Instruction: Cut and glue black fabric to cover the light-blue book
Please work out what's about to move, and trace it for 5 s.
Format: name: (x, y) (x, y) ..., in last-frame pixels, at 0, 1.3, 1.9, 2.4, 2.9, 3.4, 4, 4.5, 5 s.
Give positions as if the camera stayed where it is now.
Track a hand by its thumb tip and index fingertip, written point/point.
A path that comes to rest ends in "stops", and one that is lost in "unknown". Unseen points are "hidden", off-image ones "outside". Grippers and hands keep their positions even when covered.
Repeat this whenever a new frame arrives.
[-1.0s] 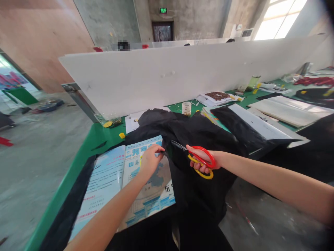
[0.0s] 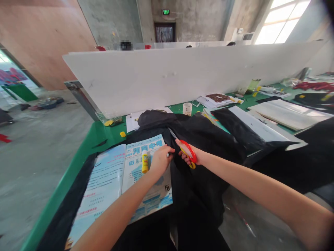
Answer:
scissors with red and yellow handles: hidden (177, 133) (180, 133) (183, 133) (186, 135) (183, 133) (181, 130) (174, 119) (171, 106)
black fabric: (182, 176) (182, 168) (183, 166) (183, 163) (183, 165) (183, 166) (183, 167) (183, 165) (183, 162)
left hand: (171, 154)/(175, 152) (174, 158)/(177, 157) (162, 134)/(165, 130) (159, 119)/(158, 119) (156, 98)/(156, 94) (170, 127)/(165, 130) (170, 127)/(168, 130) (171, 134)/(169, 137) (171, 135)/(169, 137)

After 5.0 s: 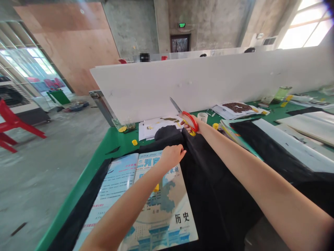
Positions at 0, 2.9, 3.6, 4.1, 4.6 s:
scissors with red and yellow handles: (186, 118) (148, 135) stops
black fabric: (197, 183) (196, 195) (194, 203) (201, 190) (200, 190)
light-blue book: (143, 208) (143, 208) (137, 203) (147, 194) (146, 192)
right hand: (178, 116)/(182, 124) (226, 221)/(232, 220) (188, 244)/(188, 231) (198, 217)/(200, 212) unknown

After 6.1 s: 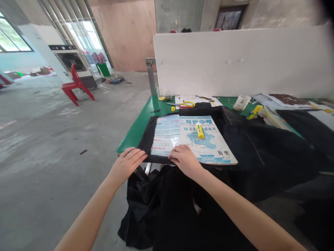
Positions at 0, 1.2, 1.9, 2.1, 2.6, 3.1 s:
black fabric: (232, 139) (228, 130) (231, 138) (232, 138) (233, 138) (236, 139)
left hand: (140, 160)/(147, 156) (134, 165)/(136, 157) (139, 152)/(137, 165) (139, 153)/(137, 164) (135, 150)/(137, 162) (141, 151)/(140, 162)
right hand: (172, 158)/(171, 159) (217, 141)/(214, 140) (154, 165)/(148, 157) (155, 164)/(149, 157) stops

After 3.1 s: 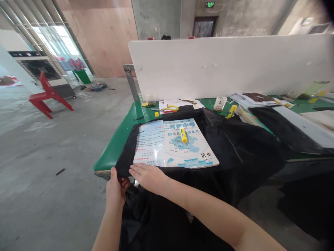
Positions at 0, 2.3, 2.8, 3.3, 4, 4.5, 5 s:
scissors with red and yellow handles: (168, 109) (191, 111) (208, 153) (201, 155) (201, 159) (202, 162) (201, 164)
black fabric: (215, 141) (209, 140) (205, 135) (199, 132) (196, 130) stops
left hand: (119, 166)/(121, 178) (152, 168)/(153, 179) (156, 165)/(163, 177) (155, 166)/(160, 182) (157, 168)/(159, 180) (157, 168)/(158, 180) (157, 170)/(158, 182)
right hand: (137, 176)/(130, 170) (188, 125)/(194, 125) (210, 166)/(208, 152) (205, 163)/(203, 152) (202, 167)/(207, 153) (205, 167)/(209, 159) (205, 169)/(210, 157)

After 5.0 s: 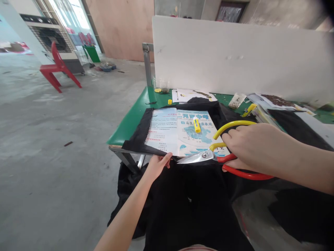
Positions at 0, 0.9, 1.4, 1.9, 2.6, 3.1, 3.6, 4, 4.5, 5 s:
scissors with red and yellow handles: (217, 153) (231, 151) (225, 166) (216, 208) (209, 206) (203, 196) (203, 193) (202, 190) (226, 201) (228, 197)
black fabric: (219, 120) (229, 133) (229, 133) (228, 134) (227, 134) (228, 135) (228, 134) (234, 134) (237, 136) (238, 136)
left hand: (171, 153)/(170, 164) (173, 156)/(176, 168) (176, 162)/(178, 171) (176, 163)/(178, 171) (175, 162)/(177, 171) (175, 163)/(177, 172) (176, 163)/(177, 172) (177, 162)/(177, 171) (179, 165)/(178, 170) (183, 161)/(179, 169)
right hand: (227, 157)/(234, 146) (223, 158)/(233, 159) (216, 168)/(217, 165) (217, 209)/(220, 221) (209, 205)/(209, 219) (199, 190)/(200, 204) unknown

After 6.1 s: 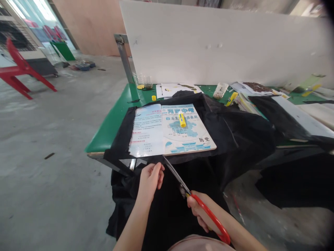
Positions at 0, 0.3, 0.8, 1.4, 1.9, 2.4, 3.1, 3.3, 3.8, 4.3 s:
scissors with red and yellow handles: (191, 196) (187, 204) (179, 209) (178, 206) (181, 204) (186, 204) (195, 182) (195, 180) (202, 181) (198, 169)
right hand: (186, 196)/(191, 206) (182, 195)/(181, 213) (175, 200)/(170, 216) (173, 199)/(169, 219) (175, 199)/(174, 217) (183, 206)/(184, 215) (190, 184)/(196, 192) (191, 185)/(199, 191) (200, 183)/(206, 192) (197, 171)/(204, 179)

